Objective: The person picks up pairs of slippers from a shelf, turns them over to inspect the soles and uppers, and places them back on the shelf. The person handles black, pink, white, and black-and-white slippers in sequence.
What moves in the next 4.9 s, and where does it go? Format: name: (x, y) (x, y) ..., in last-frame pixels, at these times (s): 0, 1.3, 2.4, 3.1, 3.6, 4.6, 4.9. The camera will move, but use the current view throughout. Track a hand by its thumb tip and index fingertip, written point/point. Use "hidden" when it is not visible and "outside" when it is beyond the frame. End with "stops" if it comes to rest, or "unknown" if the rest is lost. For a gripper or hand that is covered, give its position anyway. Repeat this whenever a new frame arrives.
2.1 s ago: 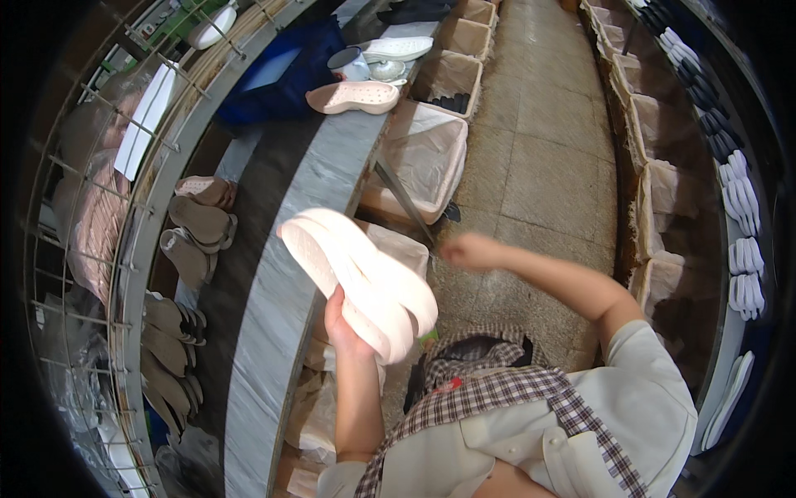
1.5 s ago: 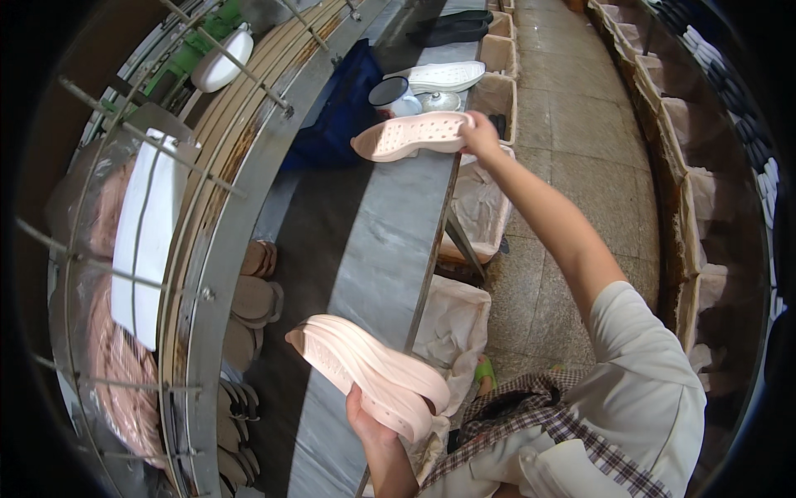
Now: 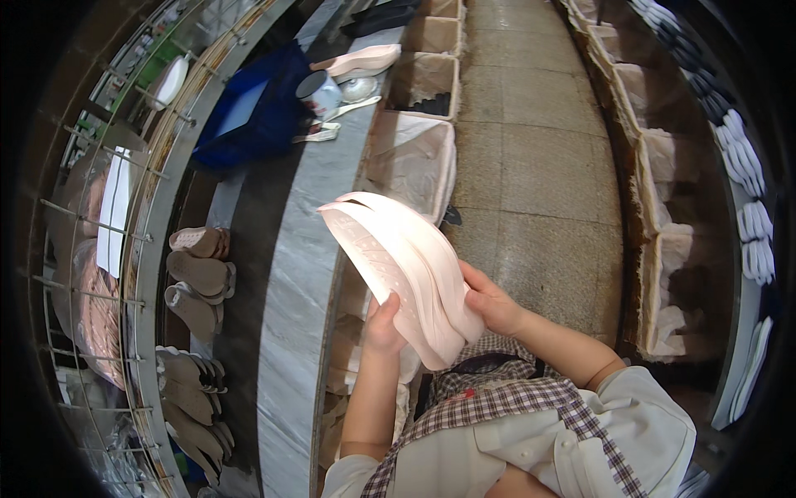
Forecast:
stack of two pink soles: (404, 274) (493, 328) (497, 309) (492, 310) (487, 318) (446, 337) (396, 369)
left hand: (391, 296)/(405, 260) (482, 285)/(505, 274) (385, 346)/(436, 296) (404, 351)/(442, 310) (409, 345)/(430, 306) (411, 321)/(419, 291) (377, 353)/(412, 302)
right hand: (467, 292)/(436, 261) (528, 286)/(498, 288) (524, 305)/(487, 283) (525, 317)/(492, 270) (517, 324)/(493, 268) (524, 336)/(478, 305) (579, 268)/(530, 260)

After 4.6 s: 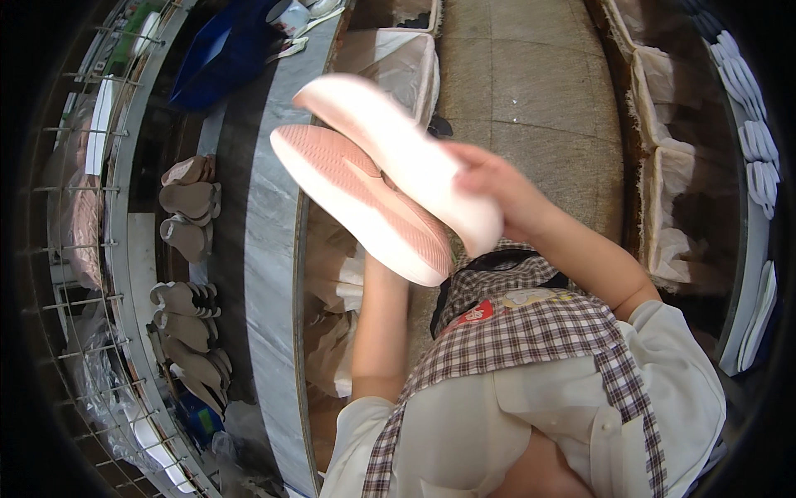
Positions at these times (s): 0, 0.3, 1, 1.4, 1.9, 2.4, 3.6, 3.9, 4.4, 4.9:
stack of two pink soles: (386, 181) (330, 213) (372, 179) (416, 198) (407, 188) (286, 126) (276, 91) stops
stack of three pink soles: (189, 171) (189, 171) (189, 171) (189, 171) (189, 171) (189, 171) (206, 157) (286, 173) (414, 169) (463, 198)
left hand: (363, 183)/(374, 157) (318, 204)/(352, 149) (387, 170)/(399, 152) (422, 197)/(375, 168) (427, 217)/(370, 172) (278, 125)/(289, 121) (231, 181)/(235, 175) (325, 264)/(320, 239) (380, 170)/(392, 163) (428, 181)/(448, 187)
right hand: (466, 168)/(422, 151) (537, 115)/(480, 109) (441, 242)/(428, 170) (439, 239)/(435, 149) (428, 229)/(419, 148) (456, 189)/(452, 166) (388, 206)/(389, 193) (338, 181)/(341, 170) (456, 149)/(416, 162) (502, 163)/(465, 186)

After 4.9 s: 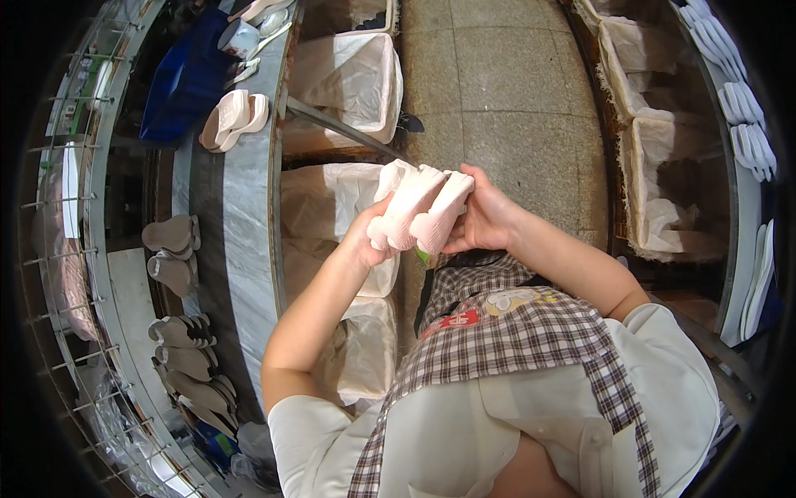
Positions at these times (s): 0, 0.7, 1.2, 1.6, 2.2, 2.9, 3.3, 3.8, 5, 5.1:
stack of three pink soles: (420, 209) (408, 211) (395, 190) (382, 181) (365, 185) (367, 190) (369, 188) (393, 176) (385, 186) (386, 187)
left hand: (390, 191)/(412, 194) (386, 193)/(405, 191) (363, 189)/(391, 175) (347, 193)/(372, 169) (358, 213)/(368, 178) (347, 209)/(367, 178) (356, 215)/(361, 181) (389, 228)/(375, 194) (370, 202)/(366, 166) (373, 205)/(362, 166)

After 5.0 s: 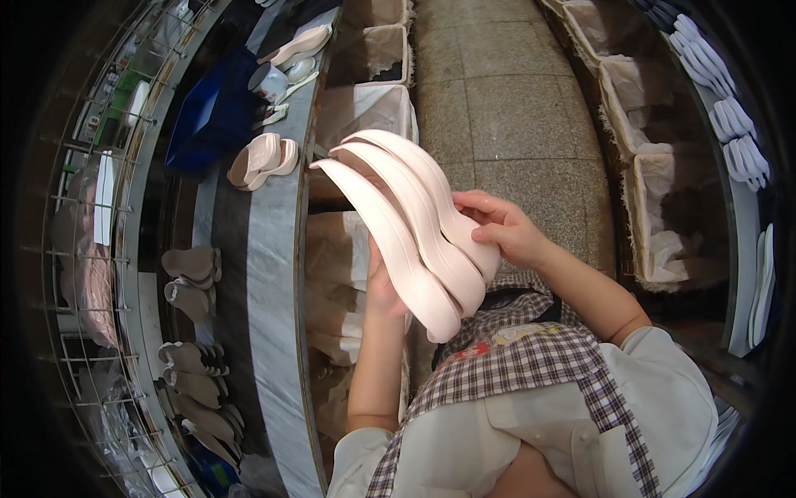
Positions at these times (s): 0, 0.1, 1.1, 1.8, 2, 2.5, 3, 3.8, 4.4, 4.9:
stack of three pink soles: (413, 230) (413, 231) (352, 252) (410, 208) (391, 216) (303, 251) (257, 191) stops
stack of three white soles: (192, 264) (192, 264) (192, 264) (192, 264) (192, 264) (192, 264) (192, 264) (219, 280) (336, 286) (408, 259)
left hand: (396, 245)/(391, 213) (398, 248)/(388, 213) (350, 256)/(378, 226) (332, 247)/(347, 220) (330, 257)/(350, 226) (276, 256)/(292, 229) (237, 201)/(259, 197) (250, 309)/(259, 306) (339, 296)/(347, 282) (392, 247)/(398, 234)
right hand: (474, 235)/(451, 197) (474, 238)/(451, 202) (526, 158)/(474, 161) (474, 205)/(432, 212) (456, 211)/(415, 211) (349, 211)/(327, 240) (393, 255)/(387, 263) (354, 264)/(355, 261) (375, 270)/(366, 248) (456, 203)/(420, 227)

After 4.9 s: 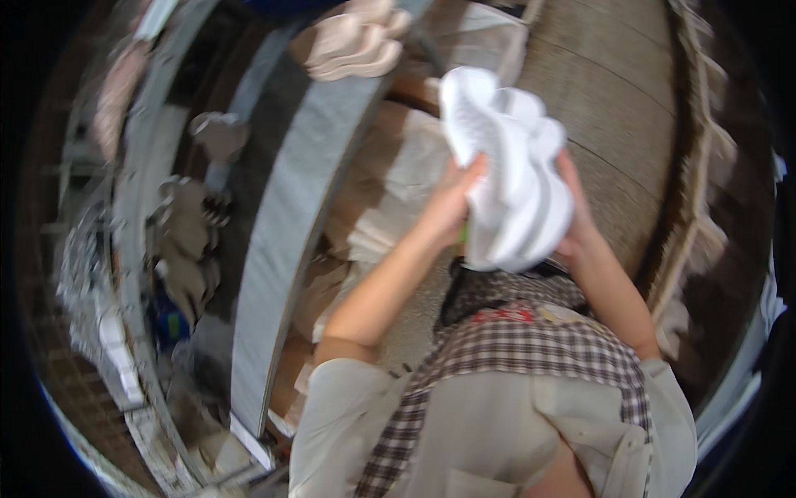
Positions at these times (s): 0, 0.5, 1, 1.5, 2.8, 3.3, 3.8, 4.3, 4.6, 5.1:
stack of three white soles: (504, 174) (515, 201) (514, 198) (535, 167) (508, 158) (526, 174) (519, 175) (490, 160) (484, 157) (467, 162)
left hand: (481, 156)/(485, 149) (491, 189)/(498, 187) (488, 191)/(487, 178) (463, 162)/(501, 159) (436, 156)/(455, 139) (480, 170)/(494, 152) (471, 180)/(479, 156) (470, 163)/(496, 159) (458, 165)/(496, 165) (432, 176)/(479, 153)
right hand: (561, 150)/(512, 153) (551, 184)/(504, 196) (554, 180)/(509, 188) (587, 187)/(569, 143) (535, 221)/(557, 148) (584, 177)/(564, 156) (578, 226)/(563, 179) (523, 274)/(536, 195) (497, 279)/(525, 177) (662, 202)/(619, 146)

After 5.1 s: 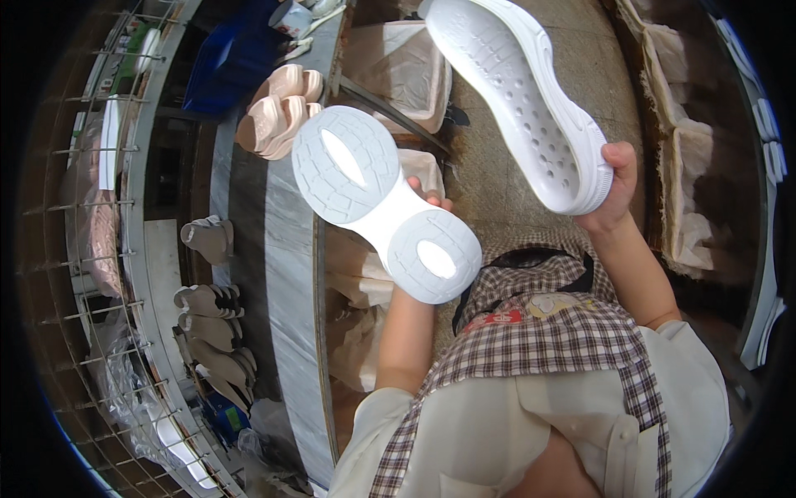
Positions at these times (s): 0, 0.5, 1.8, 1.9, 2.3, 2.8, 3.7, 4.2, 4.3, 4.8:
stack of three white soles: (386, 205) (445, 165) (276, 207) (276, 203) (270, 200) stops
stack of three white soles: (206, 238) (206, 238) (206, 238) (206, 238) (206, 238) (222, 256) (369, 401) (342, 408) (345, 403) (394, 395)
left hand: (377, 222)/(411, 183) (377, 191)/(408, 158) (257, 210)/(278, 193) (257, 202)/(277, 186) (224, 259)/(242, 261) (238, 276)/(243, 272) (357, 387)/(345, 357) (317, 384)/(331, 365) (318, 378)/(336, 360) (375, 360)/(396, 352)
right hand: (608, 142)/(545, 107) (546, 168)/(486, 152) (407, 218)/(399, 225) (413, 226)/(408, 232) (405, 220)/(404, 226) (380, 241)/(381, 242) (405, 404)/(400, 352) (375, 405)/(363, 362) (375, 400)/(366, 359) (420, 366)/(407, 366)

